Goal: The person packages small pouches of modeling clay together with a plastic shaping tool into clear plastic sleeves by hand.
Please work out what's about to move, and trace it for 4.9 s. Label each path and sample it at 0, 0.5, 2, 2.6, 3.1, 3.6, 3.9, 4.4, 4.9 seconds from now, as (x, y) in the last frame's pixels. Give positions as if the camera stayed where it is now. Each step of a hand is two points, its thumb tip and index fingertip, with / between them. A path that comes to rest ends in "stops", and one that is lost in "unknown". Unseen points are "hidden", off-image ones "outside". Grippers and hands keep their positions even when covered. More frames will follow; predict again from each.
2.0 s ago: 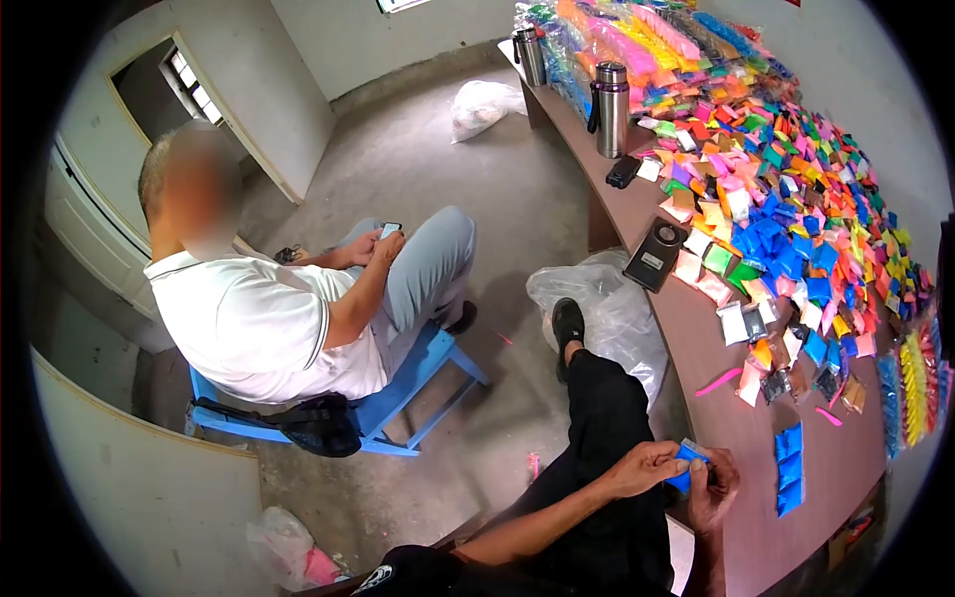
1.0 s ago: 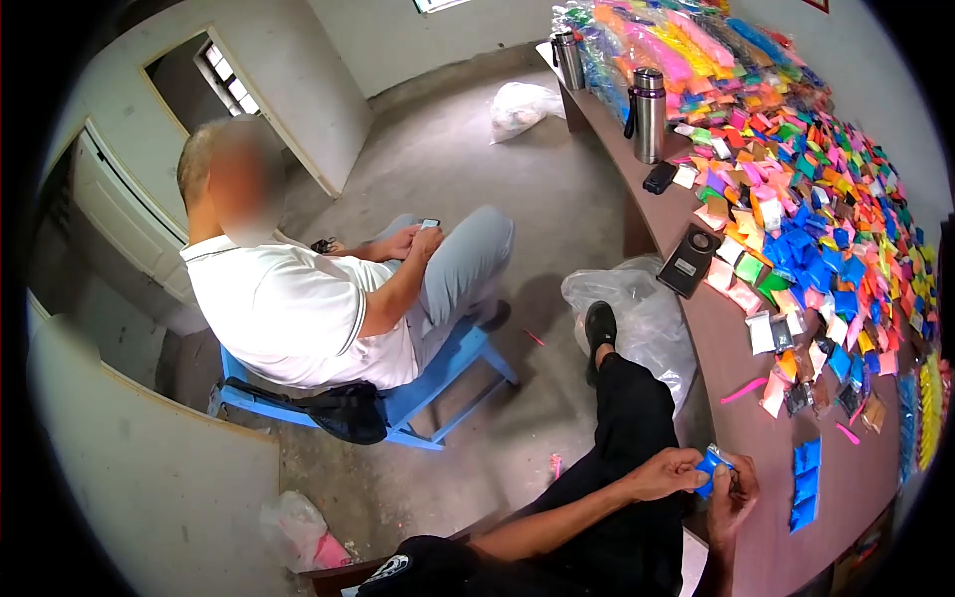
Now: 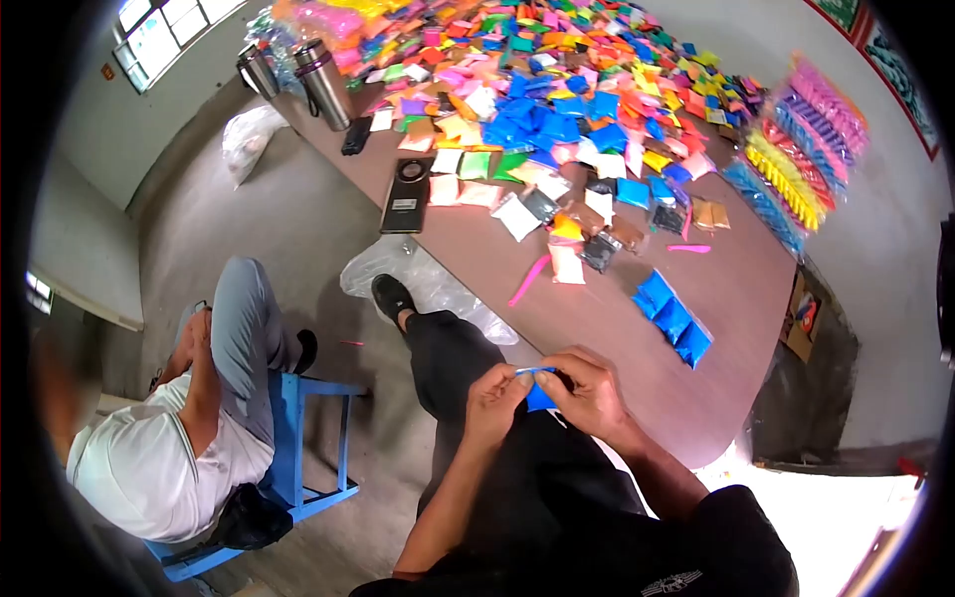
blue clay pouch: (539, 391) (577, 383) (597, 355) (597, 362) stops
pink plastic shaping tool: (528, 279) (528, 279) (511, 286) (566, 341) (587, 334) (560, 345) (573, 359) (587, 346) (563, 350)
left hand: (526, 379)/(530, 375) (574, 379)/(573, 378) (509, 298)/(507, 295) (562, 344)/(558, 344) (579, 333)/(577, 331) (556, 349)/(553, 347) (564, 362)/(561, 363) (578, 344)/(577, 342) (556, 356)/(552, 356)
right hand: (546, 373)/(546, 365) (585, 376)/(582, 361) (609, 386)/(605, 365) stops

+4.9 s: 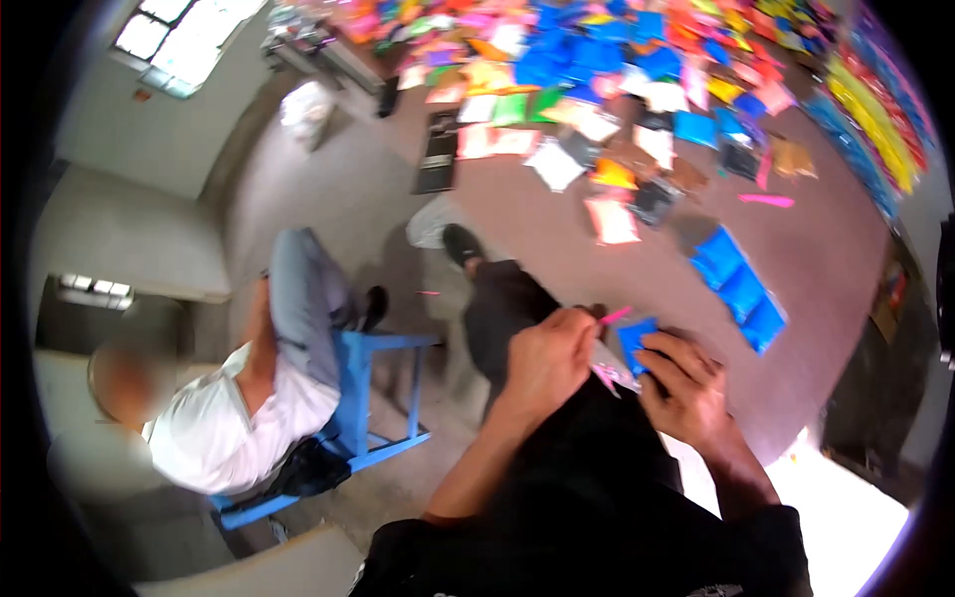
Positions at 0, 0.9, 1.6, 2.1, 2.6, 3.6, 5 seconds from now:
blue clay pouch: (639, 343) (642, 351) (639, 357) (650, 360) (680, 349) (655, 348) (654, 346)
pink plastic shaping tool: (606, 321) (609, 337) (612, 327) (545, 363) (562, 367) (648, 334) (618, 321)
left hand: (593, 331)/(589, 330) (593, 343)/(586, 344) (595, 333)/(586, 332) (534, 375)/(533, 371) (548, 379)/(557, 375) (639, 331)/(628, 332) (606, 321)/(598, 325)
right hand: (649, 373)/(643, 355) (652, 376)/(646, 359) (647, 383)/(643, 369) (657, 374)/(657, 355) (697, 370)/(702, 348) (652, 382)/(657, 359) (654, 381)/(663, 361)

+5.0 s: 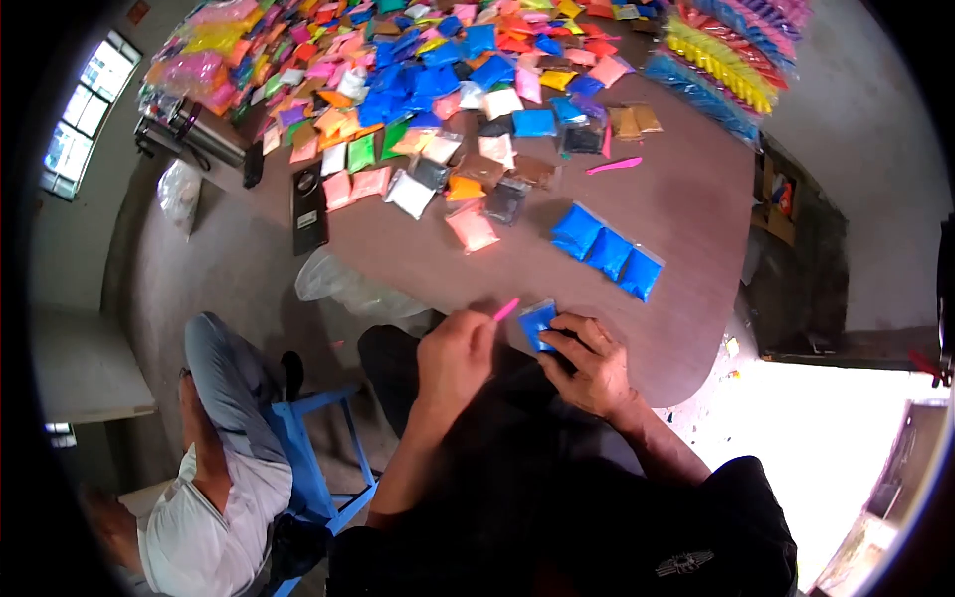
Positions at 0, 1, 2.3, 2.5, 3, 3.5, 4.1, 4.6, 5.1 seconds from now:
blue clay pouch: (539, 325) (540, 338) (537, 333) (536, 333) (536, 334) (534, 327) (531, 329) (594, 313) (575, 336)
pink plastic shaping tool: (500, 315) (526, 342) (511, 339) (508, 341) (528, 357) (506, 347) (441, 367) (446, 350) (486, 295)
left hand: (489, 318)/(483, 324) (515, 345)/(508, 344) (503, 347)/(498, 349) (501, 354)/(497, 353) (522, 367)/(515, 368) (497, 358)/(491, 361) (440, 374)/(437, 377) (441, 362)/(438, 361) (479, 304)/(475, 295)
right hand: (551, 355)/(550, 335) (562, 344)/(555, 329) (548, 342)/(551, 320) (547, 342)/(550, 322) (550, 339)/(553, 321) (549, 339)/(554, 324) (546, 349)/(547, 321) (614, 316)/(592, 323) (592, 332)/(582, 317)

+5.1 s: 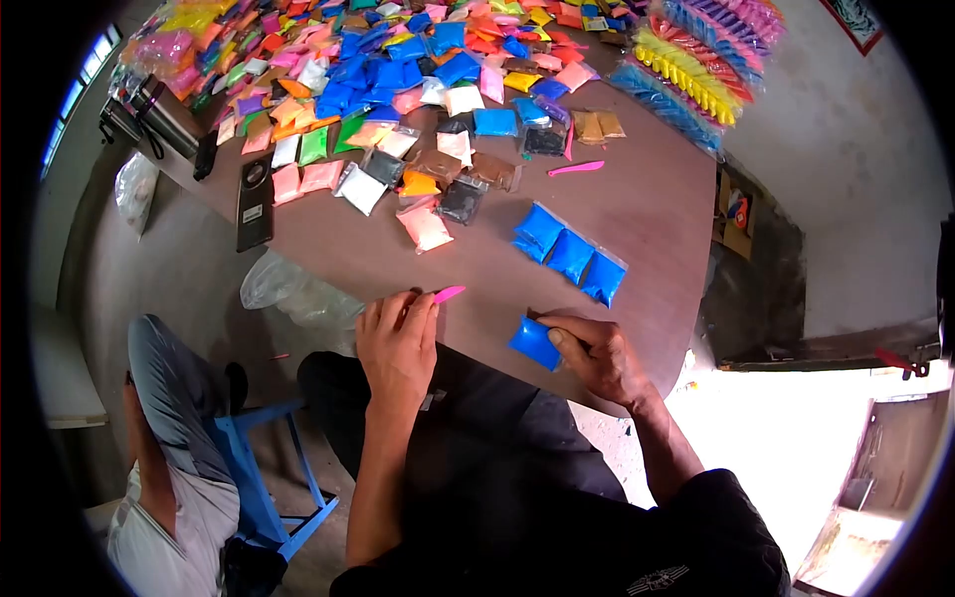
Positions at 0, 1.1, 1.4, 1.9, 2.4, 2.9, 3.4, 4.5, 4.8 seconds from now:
blue clay pouch: (537, 342) (439, 365) (431, 387) (436, 388) (443, 393) (448, 404) (447, 397) (451, 395) (461, 387)
left hand: (432, 307)/(428, 297) (436, 374)/(435, 360) (427, 396)/(429, 382) (429, 397)/(430, 385) (432, 400)/(432, 392) (431, 409)/(431, 398) (439, 412)/(438, 397) (441, 396)/(445, 391) (448, 388)/(451, 386)
right hand: (555, 337)/(545, 322) (453, 357)/(448, 354) (441, 371)/(433, 368) (447, 378)/(441, 366) (449, 392)/(448, 382) (455, 408)/(455, 393) (456, 395)/(451, 380) (452, 389)/(452, 375) (458, 373)/(452, 367)

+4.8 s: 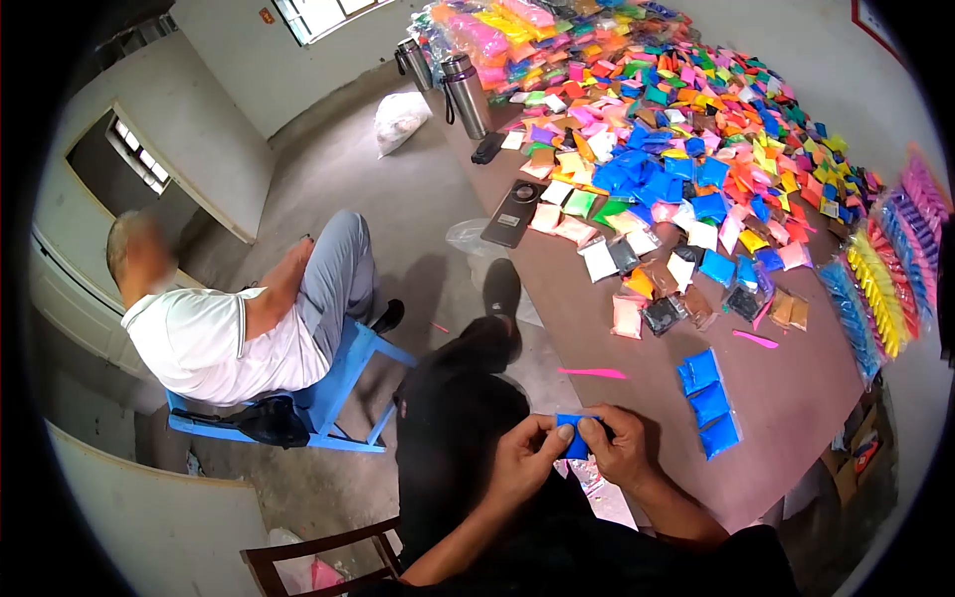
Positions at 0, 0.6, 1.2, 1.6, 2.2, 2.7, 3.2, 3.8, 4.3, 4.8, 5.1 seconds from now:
blue clay pouch: (573, 436) (581, 427) (578, 425) (582, 422) (594, 408) (586, 416) (582, 425) stops
left hand: (565, 430)/(567, 431) (572, 415)/(576, 416) (575, 421)/(577, 418) (574, 422)/(576, 421) (579, 419)/(585, 424) (576, 423)/(582, 422) (569, 417)/(577, 414) (568, 418)/(574, 416) (572, 421)/(577, 413) (569, 425)/(576, 419) (565, 428)/(570, 429)
right hand: (580, 425)/(578, 419) (587, 415)/(588, 409) (589, 414)/(590, 411) (590, 414)/(591, 408) (602, 405)/(603, 396) (592, 412)/(594, 405) (588, 421)/(593, 412) stops

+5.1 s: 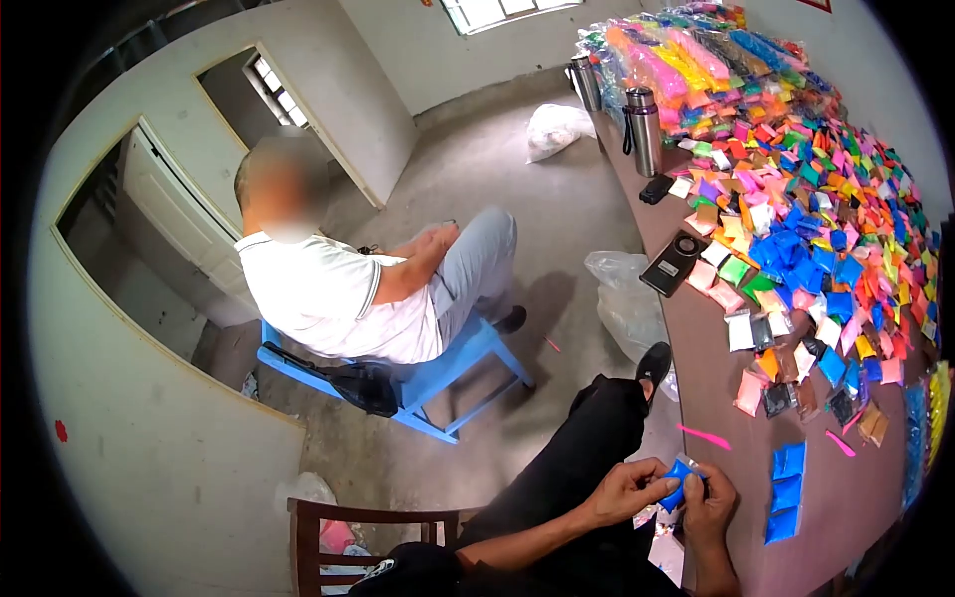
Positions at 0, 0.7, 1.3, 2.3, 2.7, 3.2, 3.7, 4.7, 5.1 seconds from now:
blue clay pouch: (677, 484) (669, 480) (666, 480) (679, 475) (692, 475) (706, 471) (705, 471) (699, 474) (692, 482)
left hand: (670, 482)/(671, 483) (665, 482)/(668, 483) (663, 468)/(666, 467) (679, 470)/(682, 467) (695, 470)/(696, 468) (708, 469)/(706, 471) (697, 475)/(692, 475) (695, 464)/(697, 459) (693, 468)/(692, 469)
right hand: (686, 480)/(689, 475) (680, 471)/(681, 467) (672, 473)/(678, 467) (692, 470)/(693, 465) (703, 472)/(701, 466) (714, 468)/(714, 459) (719, 466)/(721, 457) (704, 473)/(709, 461) (700, 479)/(704, 472)

